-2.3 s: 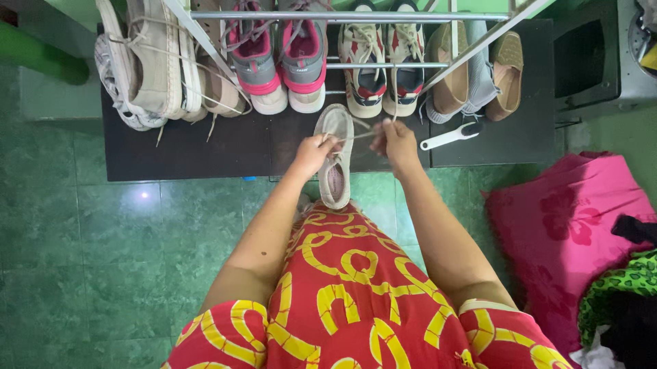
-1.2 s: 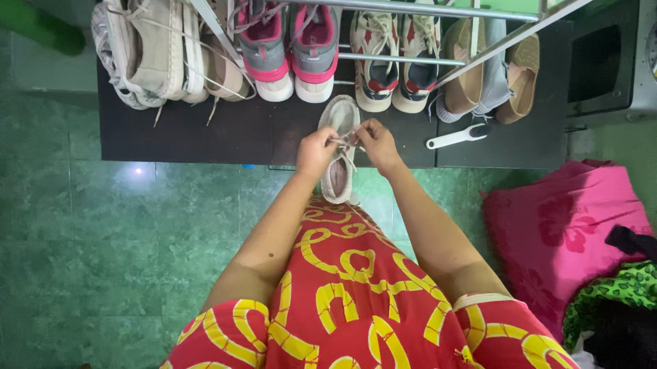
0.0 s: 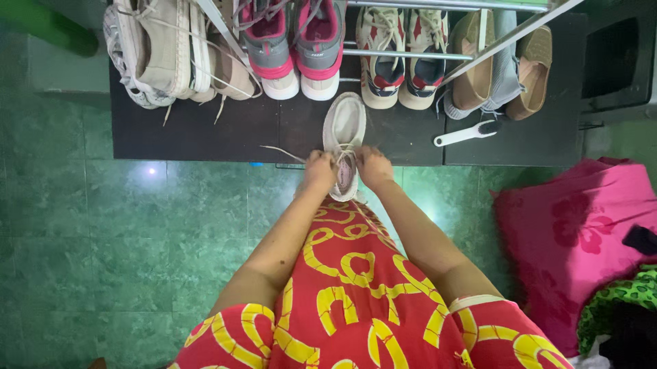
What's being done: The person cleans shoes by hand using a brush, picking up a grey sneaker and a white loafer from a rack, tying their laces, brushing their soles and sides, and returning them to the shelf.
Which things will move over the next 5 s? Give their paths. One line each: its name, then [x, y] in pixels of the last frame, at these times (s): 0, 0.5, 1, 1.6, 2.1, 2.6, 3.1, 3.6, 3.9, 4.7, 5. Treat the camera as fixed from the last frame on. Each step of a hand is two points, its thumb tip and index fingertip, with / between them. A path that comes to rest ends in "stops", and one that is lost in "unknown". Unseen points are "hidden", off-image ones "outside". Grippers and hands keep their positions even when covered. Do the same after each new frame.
left hand: [336, 165]/[331, 159] [331, 162]/[326, 165] [342, 136]/[345, 143] [346, 148]/[347, 140] [347, 144]/[346, 151] [343, 149]/[346, 147] [350, 157]/[348, 153] [348, 161]/[349, 154] [342, 161]/[339, 156] [312, 163]/[307, 160] [310, 168]/[306, 165]
right hand: [358, 159]/[361, 149] [378, 157]/[379, 165] [360, 137]/[359, 141] [350, 149]/[343, 142] [349, 151]/[355, 141] [351, 157]/[351, 154] [355, 155]/[354, 151] [356, 156]/[350, 151] [363, 150]/[363, 145] [382, 143]/[382, 140] [381, 144]/[381, 141]

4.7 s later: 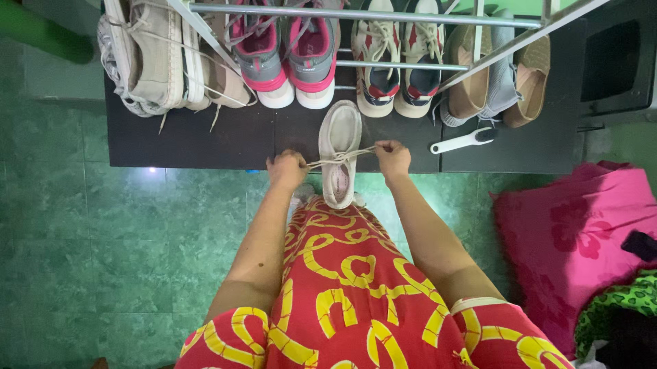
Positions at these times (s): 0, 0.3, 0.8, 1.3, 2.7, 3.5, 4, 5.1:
beige lace-up canvas shoe: [339, 155] [337, 155] [329, 153] [318, 152] [319, 140] [334, 151] [342, 145] [347, 134]
white shoe brush with orange dot: [462, 141] [462, 141] [462, 141] [441, 137] [342, 144] [365, 176] [438, 158] [403, 161]
left hand: [308, 168]/[303, 166] [305, 174]/[302, 171] [341, 174]/[337, 145] [322, 170]/[293, 151] [296, 164]/[293, 137] [309, 159]/[306, 139] [312, 157]/[317, 134] [321, 145]/[317, 126]
right hand: [377, 148]/[377, 145] [376, 149]/[376, 146] [375, 153]/[371, 140] [416, 154]/[428, 138] [354, 172]/[355, 150] [386, 172]/[386, 158] [428, 163]/[436, 141] [406, 154]/[407, 142]

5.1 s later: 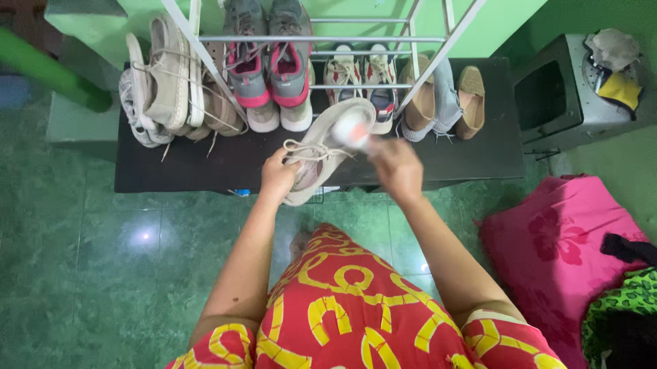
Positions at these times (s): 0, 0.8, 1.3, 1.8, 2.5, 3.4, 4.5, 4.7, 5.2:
beige lace-up canvas shoe: [323, 150] [323, 150] [323, 145] [324, 142] [326, 139] [323, 152] [307, 124] [307, 125] [306, 130]
white shoe brush with orange dot: [359, 138] [372, 133] [385, 120] [377, 119] [395, 116] [329, 126] [341, 122] [383, 115] [366, 118]
left hand: [301, 159]/[297, 144] [301, 163]/[302, 154] [300, 159]/[295, 142] [298, 158]/[297, 140] [295, 164]/[295, 141] [314, 155]/[305, 143] [273, 146]/[261, 134] [270, 147]/[259, 134] [268, 148]/[257, 135]
right hand: [373, 156]/[372, 144] [388, 151]/[389, 129] [387, 142]/[390, 128] [387, 143]/[389, 123] [382, 134]/[394, 124] [337, 145]/[345, 120] [358, 149]/[361, 130] [381, 137]/[386, 120] [374, 143]/[377, 125]

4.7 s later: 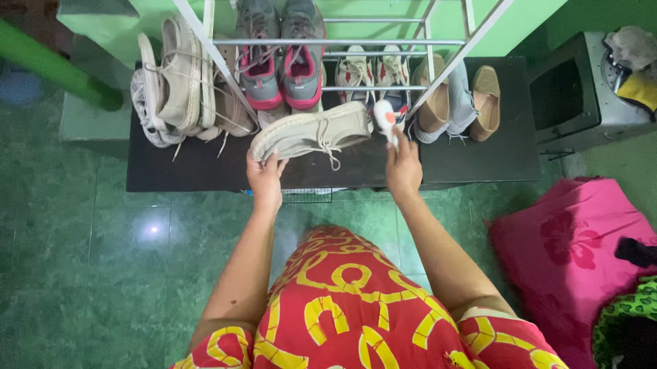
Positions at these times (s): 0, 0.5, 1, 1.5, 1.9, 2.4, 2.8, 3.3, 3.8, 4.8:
beige lace-up canvas shoe: [312, 133] [311, 138] [320, 147] [340, 152] [337, 160] [333, 156] [325, 150] [325, 142] [348, 153] [326, 135]
white shoe brush with orange dot: [389, 123] [372, 127] [397, 124] [366, 105] [333, 136] [351, 140] [357, 139] [402, 128] [410, 135] [408, 134]
left hand: [276, 155]/[264, 142] [273, 156]/[262, 144] [276, 163]/[270, 151] [307, 184]/[284, 169] [349, 167]/[326, 137] [322, 164]/[302, 130] [304, 162]/[279, 129] [295, 158]/[264, 129] [315, 165]/[293, 128] [293, 148]/[283, 139]
right hand: [387, 145]/[392, 128] [380, 152]/[383, 133] [374, 150]/[400, 130] [366, 138]/[373, 118] [347, 158]/[347, 135] [361, 158]/[363, 140] [369, 157]/[373, 142] [395, 149]/[407, 134] [398, 150]/[406, 145] [409, 156]/[416, 143]

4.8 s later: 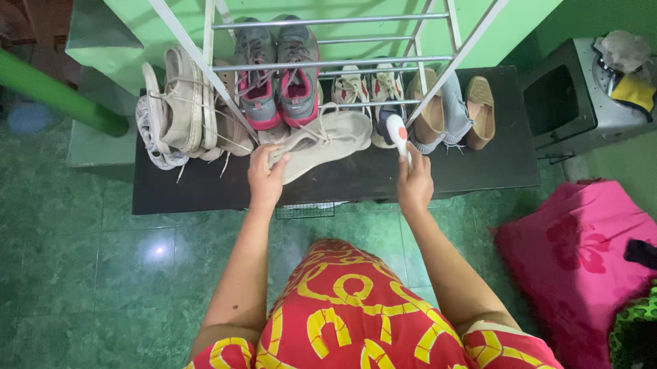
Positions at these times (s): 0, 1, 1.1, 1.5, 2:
beige lace-up canvas shoe: [319, 142] [328, 157] [329, 156] [324, 151] [318, 148]
white shoe brush with orange dot: [399, 137] [369, 136] [385, 132] [380, 135] [377, 139]
left hand: [288, 156]/[278, 147] [301, 170]/[309, 158] [300, 170]/[307, 159] [294, 161]/[291, 152] [290, 160]/[285, 152]
right hand: [402, 159]/[408, 146] [378, 151]/[382, 138] [390, 149]/[395, 138] [386, 154]/[391, 140] [385, 156]/[390, 143]

